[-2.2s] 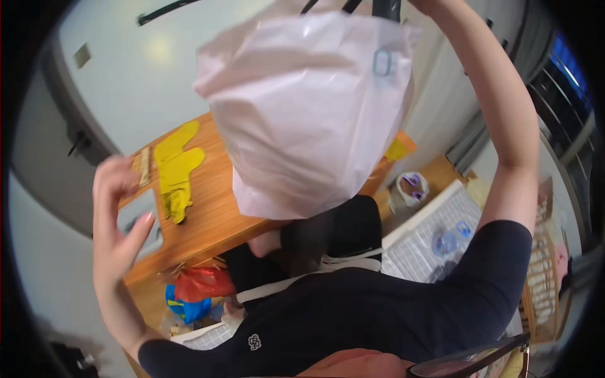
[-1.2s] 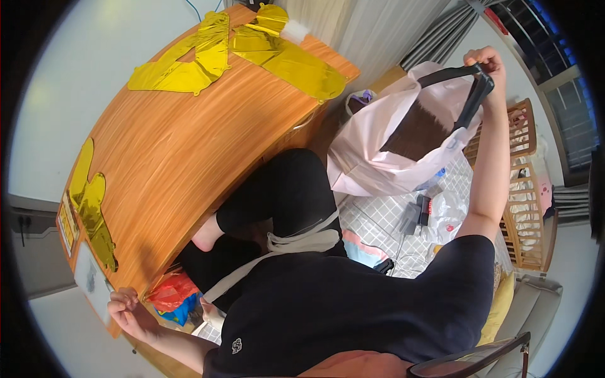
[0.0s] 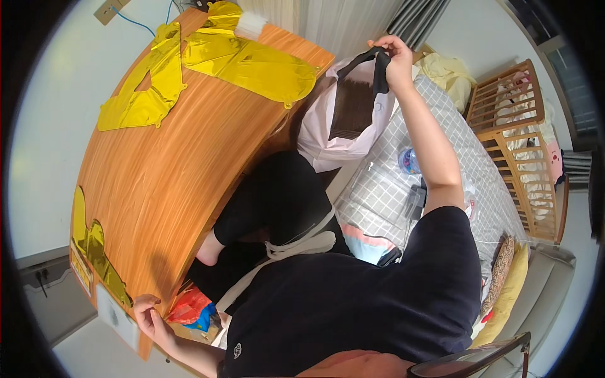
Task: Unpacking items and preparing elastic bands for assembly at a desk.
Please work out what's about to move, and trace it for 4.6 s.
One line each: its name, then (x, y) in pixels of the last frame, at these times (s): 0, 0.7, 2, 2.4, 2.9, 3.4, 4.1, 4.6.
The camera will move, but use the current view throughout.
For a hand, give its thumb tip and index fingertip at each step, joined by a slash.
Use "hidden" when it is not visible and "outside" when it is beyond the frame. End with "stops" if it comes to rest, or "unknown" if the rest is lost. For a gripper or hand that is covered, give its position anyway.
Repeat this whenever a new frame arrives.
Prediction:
pale pink plastic bag with black handles: (346, 113) (351, 117) (323, 142) (330, 135) stops
left hand: (155, 308)/(153, 304) (166, 295)/(165, 289) (185, 251)/(184, 246) (248, 350)/(285, 308) (250, 365)/(250, 331) (160, 251)/(145, 241) (161, 247)/(149, 239) (163, 249)/(155, 241)
right hand: (376, 49)/(378, 43) (398, 86)/(405, 88) (347, 160)/(345, 156) (335, 191)/(337, 188) (332, 186)/(331, 181) (335, 162)/(353, 152) (333, 163)/(345, 154) (334, 166)/(338, 164)

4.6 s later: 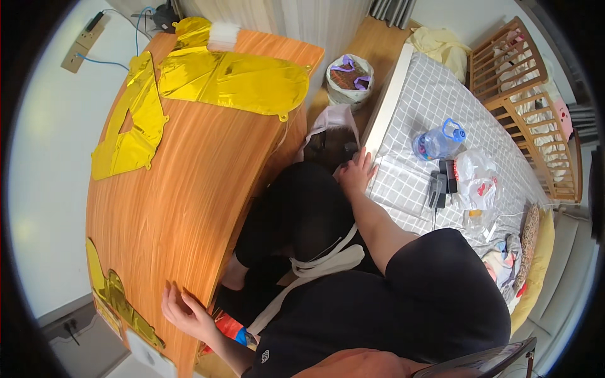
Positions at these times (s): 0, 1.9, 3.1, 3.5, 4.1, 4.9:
long bundle of white elastic strings: (314, 268) (314, 268) (314, 268) (314, 268) (314, 268) (279, 297)

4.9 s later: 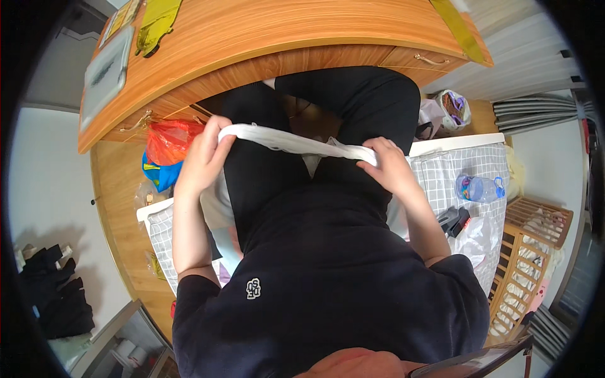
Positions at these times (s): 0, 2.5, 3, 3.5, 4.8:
long bundle of white elastic strings: (298, 144) hidden hidden outside (318, 120)

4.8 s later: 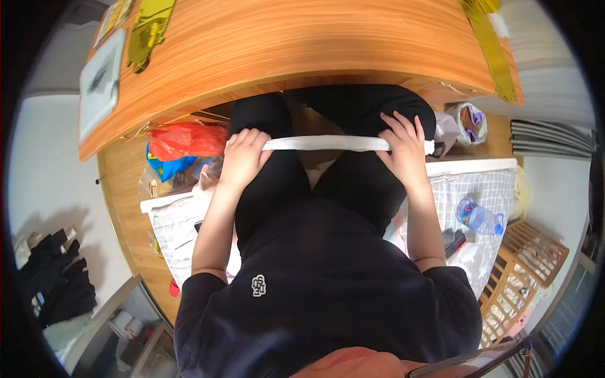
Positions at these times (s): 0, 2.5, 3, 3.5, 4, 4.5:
long bundle of white elastic strings: (323, 143) (295, 158) (379, 152) (279, 41) (289, 150) (280, 152)
left hand: (270, 150)/(265, 141) (226, 172)/(224, 170) (236, 195)/(231, 186) (88, 177)/(89, 172) (217, 171)/(208, 163) (271, 160)/(283, 157)
right hand: (382, 149)/(385, 138) (396, 139)/(399, 129) unknown

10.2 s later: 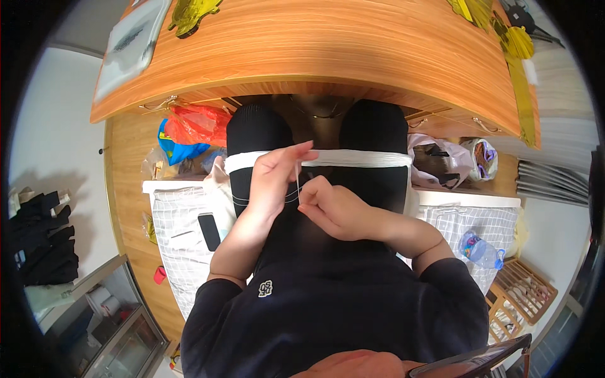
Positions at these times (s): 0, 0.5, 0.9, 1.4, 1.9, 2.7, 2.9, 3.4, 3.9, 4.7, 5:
single thin white elastic string: (298, 184) (306, 198) (316, 208) (318, 194) (317, 215) (310, 181) (315, 199) (330, 173) (317, 199) (302, 169) (306, 177)
left hand: (291, 149)/(304, 161) (250, 207)/(300, 201) (274, 228)/(292, 220) (310, 223)/(315, 186) (226, 229)/(285, 242) (310, 226)/(307, 209) (262, 211)/(301, 210) (297, 212)/(285, 218) (309, 213)/(307, 222) (298, 180)/(309, 175) (298, 193)/(305, 182)
right hand: (306, 207)/(308, 194) (319, 200)/(324, 189) (337, 200)/(345, 188) (338, 210)/(344, 194) (330, 202)/(334, 190) (324, 205)/(326, 195) (332, 202)/(333, 194) (459, 100)/(465, 91) (496, 71)/(506, 74) (314, 179)/(317, 188) (317, 177)/(316, 190)

